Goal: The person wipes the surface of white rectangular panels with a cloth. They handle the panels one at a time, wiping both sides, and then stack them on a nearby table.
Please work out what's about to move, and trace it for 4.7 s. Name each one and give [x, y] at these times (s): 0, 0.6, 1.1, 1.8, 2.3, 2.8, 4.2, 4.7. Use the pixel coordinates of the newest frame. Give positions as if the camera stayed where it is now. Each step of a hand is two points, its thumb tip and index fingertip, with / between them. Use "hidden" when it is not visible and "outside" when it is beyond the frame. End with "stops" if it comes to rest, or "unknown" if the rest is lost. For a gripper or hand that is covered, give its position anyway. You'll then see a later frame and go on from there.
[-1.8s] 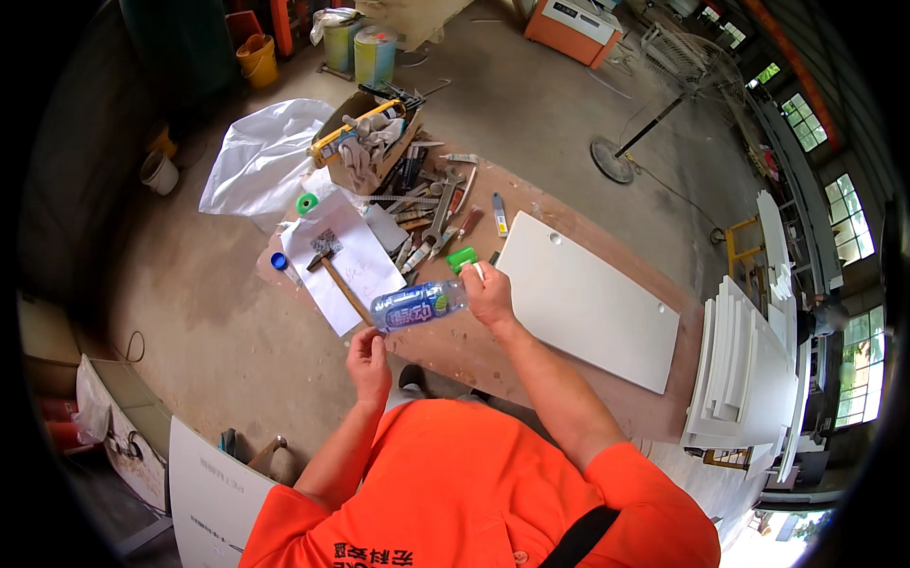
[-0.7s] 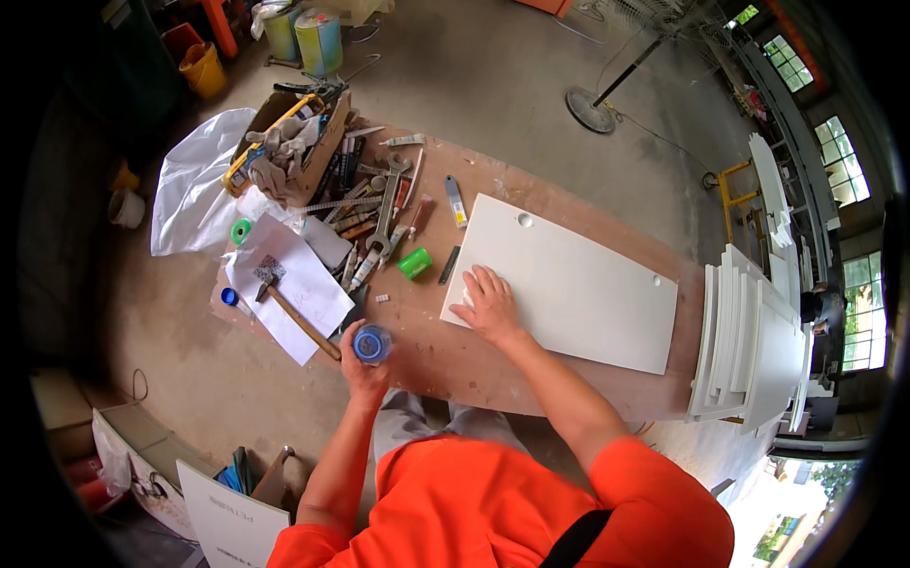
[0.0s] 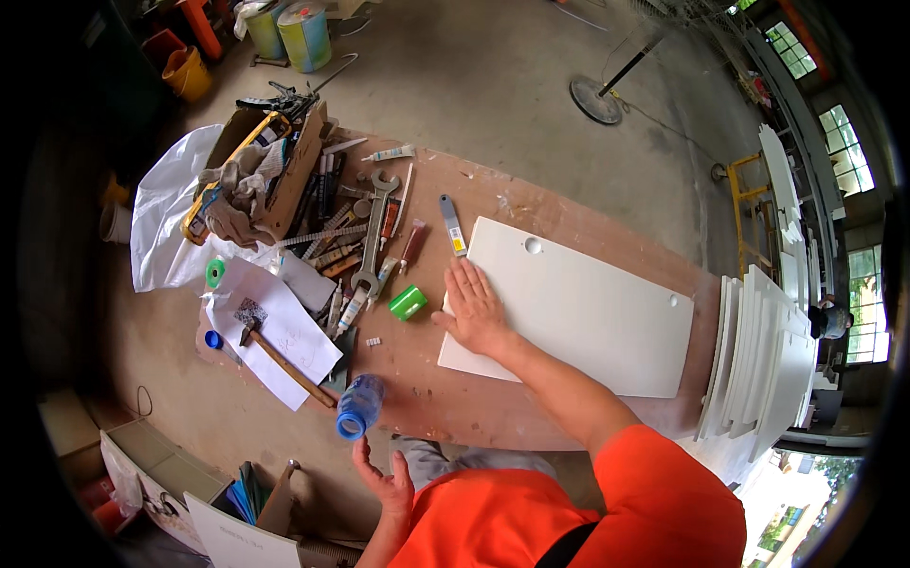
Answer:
small off-white cloth: [448, 304] [452, 263] [430, 363] [433, 361] [502, 373] [472, 371] [652, 389] [672, 299]
left hand: [397, 455]/[362, 438] [410, 458]/[385, 439] [421, 457]/[399, 437] [415, 461]/[393, 441] [433, 447]/[418, 422] [443, 308]/[434, 286] [471, 307]/[453, 275] [477, 313]/[458, 279]
right hand: [436, 315]/[452, 269] [438, 272]/[462, 228] [424, 377]/[433, 332] [428, 366]/[434, 321] [498, 373]/[522, 340] [428, 374]/[449, 337] [618, 381]/[644, 381] [668, 292]/[689, 295]

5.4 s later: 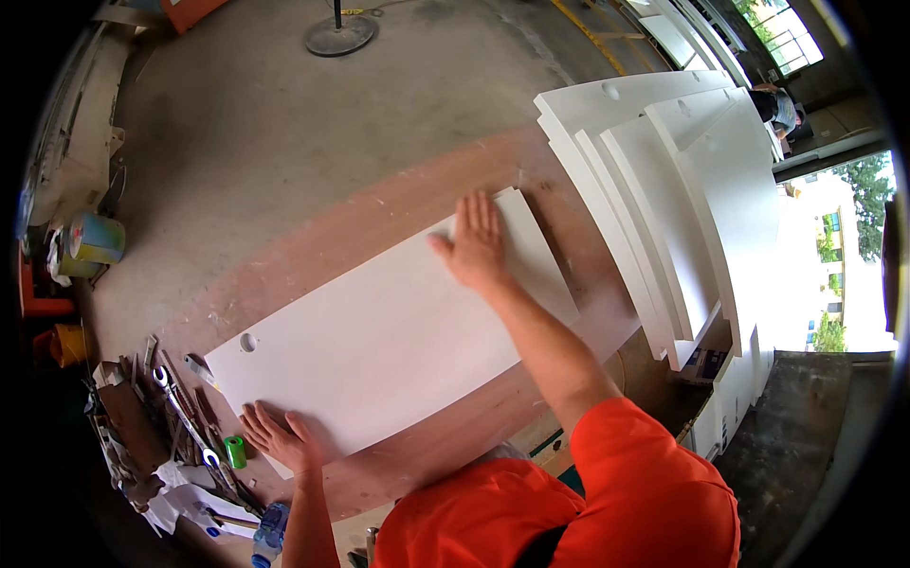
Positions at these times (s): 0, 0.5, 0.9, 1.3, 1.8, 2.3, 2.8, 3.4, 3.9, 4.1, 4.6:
small off-white cloth: hidden hidden hidden hidden hidden [636, 374] [621, 368] [566, 291] hidden hidden hidden
white panel with green and blue stickers: [395, 327] [395, 327] [395, 327] [395, 327] [419, 364] [443, 427] [413, 364] [409, 341] [416, 363] [409, 358] [408, 367]
left hand: [287, 413]/[254, 403] [290, 408]/[257, 397] [287, 414]/[255, 407] [291, 410]/[256, 406] [319, 439]/[281, 441] [260, 489]/[258, 480] [162, 364]/[172, 345] [240, 371]/[250, 384] [319, 474]/[329, 463] [304, 474]/[331, 459] [291, 476]/[329, 460]
right hand: [430, 236]/[467, 195] [482, 205]/[527, 181] [233, 391]/[221, 334] [495, 207]/[533, 185] [567, 272]/[579, 266] [621, 360]/[614, 354] [620, 342]/[603, 348] [571, 265]/[567, 277] [363, 316]/[376, 271] [258, 376]/[255, 325] [386, 444]/[382, 403]

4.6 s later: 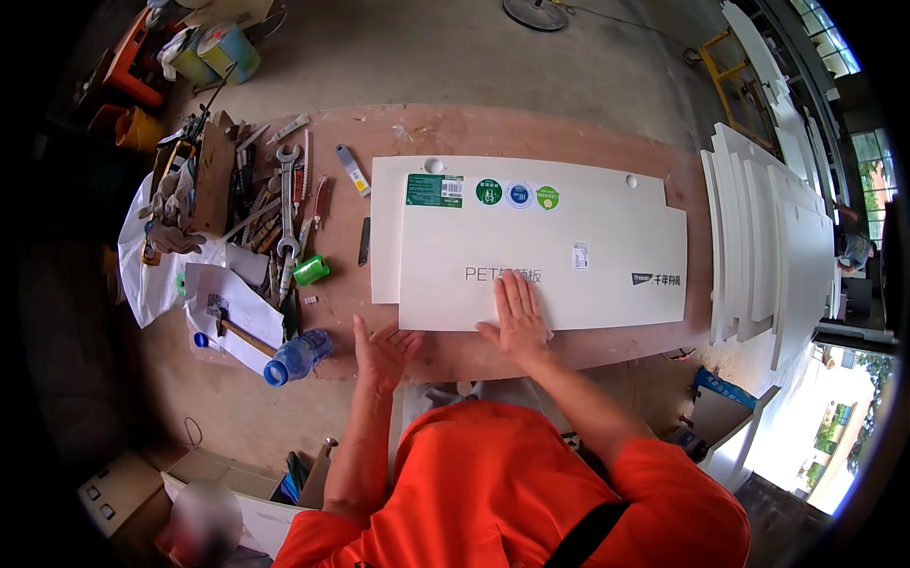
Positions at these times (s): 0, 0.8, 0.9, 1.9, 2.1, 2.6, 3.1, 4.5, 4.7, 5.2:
small off-white cloth: hidden [651, 229] [651, 228] [651, 524] [647, 535] [668, 541] [701, 483] [742, 439] [741, 381] [654, 388]
white panel with green and blue stickers: [546, 258] [577, 257] [577, 258] [722, 479] [728, 492] [752, 473] [772, 428] [774, 440] [777, 440] hidden
left hand: [359, 314]/[405, 319] [363, 310]/[369, 324] [362, 310]/[368, 323] [677, 328]/[673, 307] [745, 387]/[743, 368] [758, 386]/[751, 374] [771, 348]/[766, 341] [739, 382]/[734, 377] [728, 374]/[719, 376] [592, 448]/[597, 442]
right hand: [481, 323]/[502, 281] [657, 221]/[679, 218] [659, 214]/[680, 212] [669, 529]/[661, 521] [661, 543]/[654, 536] [683, 535]/[678, 530] [714, 481]/[710, 481] [745, 440]/[747, 439] [744, 384]/[743, 376] [659, 381]/[646, 370]

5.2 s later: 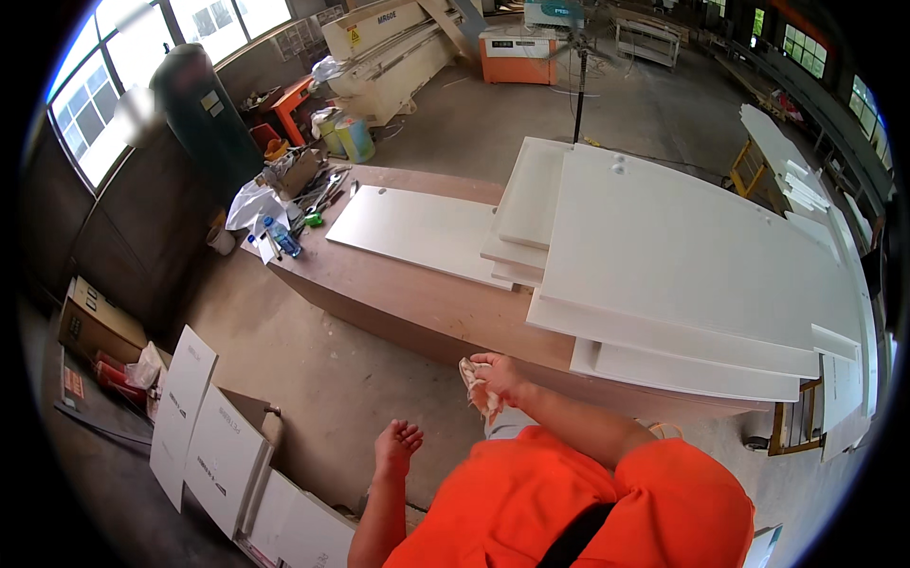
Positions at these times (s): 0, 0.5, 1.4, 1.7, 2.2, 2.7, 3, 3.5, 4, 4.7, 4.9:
small off-white cloth: [478, 386] [478, 276] [365, 205] [341, 241] [364, 198] [357, 209] [352, 213] [388, 193] [346, 223] [337, 251] [348, 229]
left hand: [393, 417]/[405, 421] [390, 302]/[396, 307] [331, 249]/[334, 247] [327, 252]/[334, 253] [331, 255]/[334, 254] [331, 254]/[334, 253] [331, 255]/[334, 254] [334, 255]/[332, 248] [327, 255]/[329, 252] [309, 275]/[315, 275] [310, 275]/[316, 275]
right hand: [477, 371]/[471, 360] [472, 287]/[480, 267] [352, 223]/[367, 204] [336, 256]/[345, 234] [348, 222]/[365, 202] [345, 225]/[362, 204] [339, 236]/[354, 214] [372, 214]/[390, 194] [340, 242]/[350, 219] [332, 279]/[336, 252] [332, 268]/[342, 240]

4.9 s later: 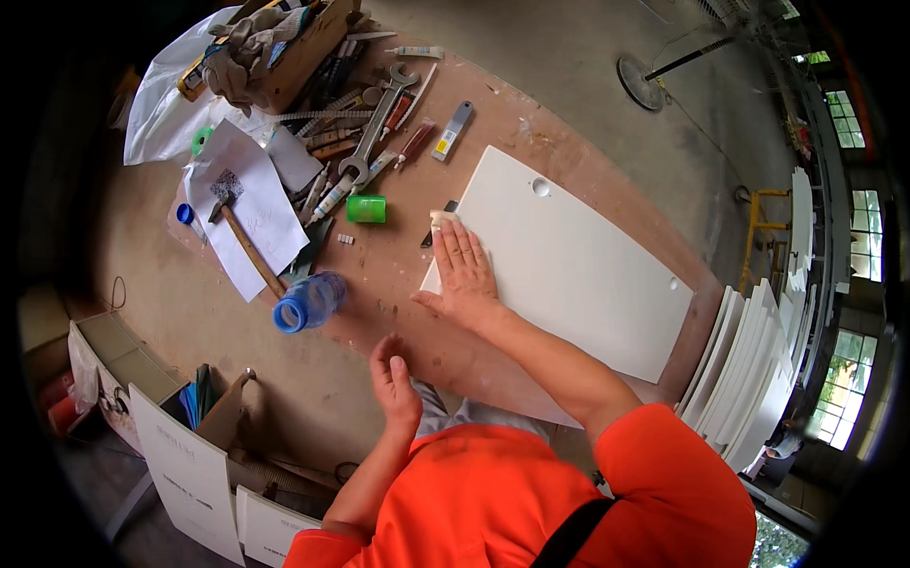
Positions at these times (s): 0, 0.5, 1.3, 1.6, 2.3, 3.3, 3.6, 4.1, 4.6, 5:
small off-white cloth: [442, 222] [444, 251] [663, 377] [678, 335] [630, 251] [606, 199] [685, 291] [681, 282] [655, 368] [606, 441]
white panel with black logos: [566, 267] [566, 267] [566, 267] [566, 267] [566, 267] [566, 267] [566, 267] [566, 267] [567, 287] [544, 345]
left hand: [394, 359]/[390, 338] [395, 326]/[391, 299] [485, 219]/[474, 184] [482, 223]/[474, 187] [483, 224]/[473, 188] [488, 226]/[480, 191] [489, 233]/[482, 200] [484, 228]/[478, 199] [483, 222]/[471, 195] [481, 277]/[471, 240]
right hand: [417, 314]/[432, 250] [430, 317]/[458, 262] [625, 362]/[649, 372] [650, 323]/[673, 334] [591, 269]/[625, 250] [564, 226]/[599, 205] [641, 275]/[672, 282] [645, 282]/[673, 282] [645, 360]/[656, 368] [612, 428]/[599, 434]

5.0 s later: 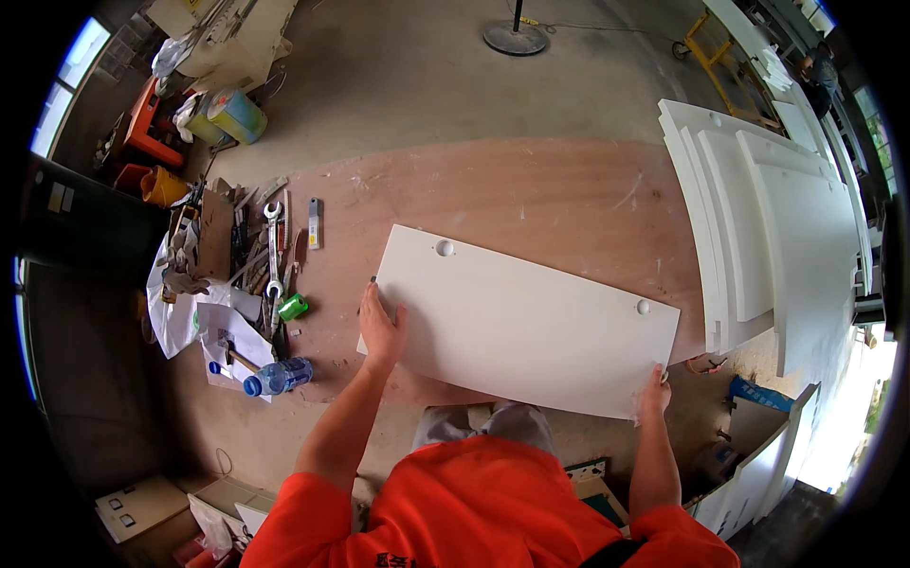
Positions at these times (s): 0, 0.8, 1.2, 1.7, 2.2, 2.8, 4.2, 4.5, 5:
small off-white cloth: [663, 378] [691, 447] [659, 420] [638, 333] [467, 256] [424, 271] [638, 407] hidden hidden
white panel with black logos: [520, 325] [516, 348] [523, 307] [522, 322] [523, 319] [520, 327] [549, 364] [562, 398] [704, 478]
left hand: [400, 305]/[373, 284] [338, 253]/[348, 251] [394, 191]/[386, 210] [385, 280]/[376, 286] [413, 398]/[396, 369] [384, 382]/[373, 359] [400, 296]/[372, 273] [417, 282]/[391, 270] [621, 363]/[608, 362]
right hand: [659, 362]/[655, 374] [694, 422]/[681, 428] [666, 402]/[654, 410] [653, 309]/[657, 310] [432, 289]/[450, 244] [390, 328]/[400, 288] [639, 401]/[635, 410] [653, 438]/[627, 449] [732, 518]/[714, 525]

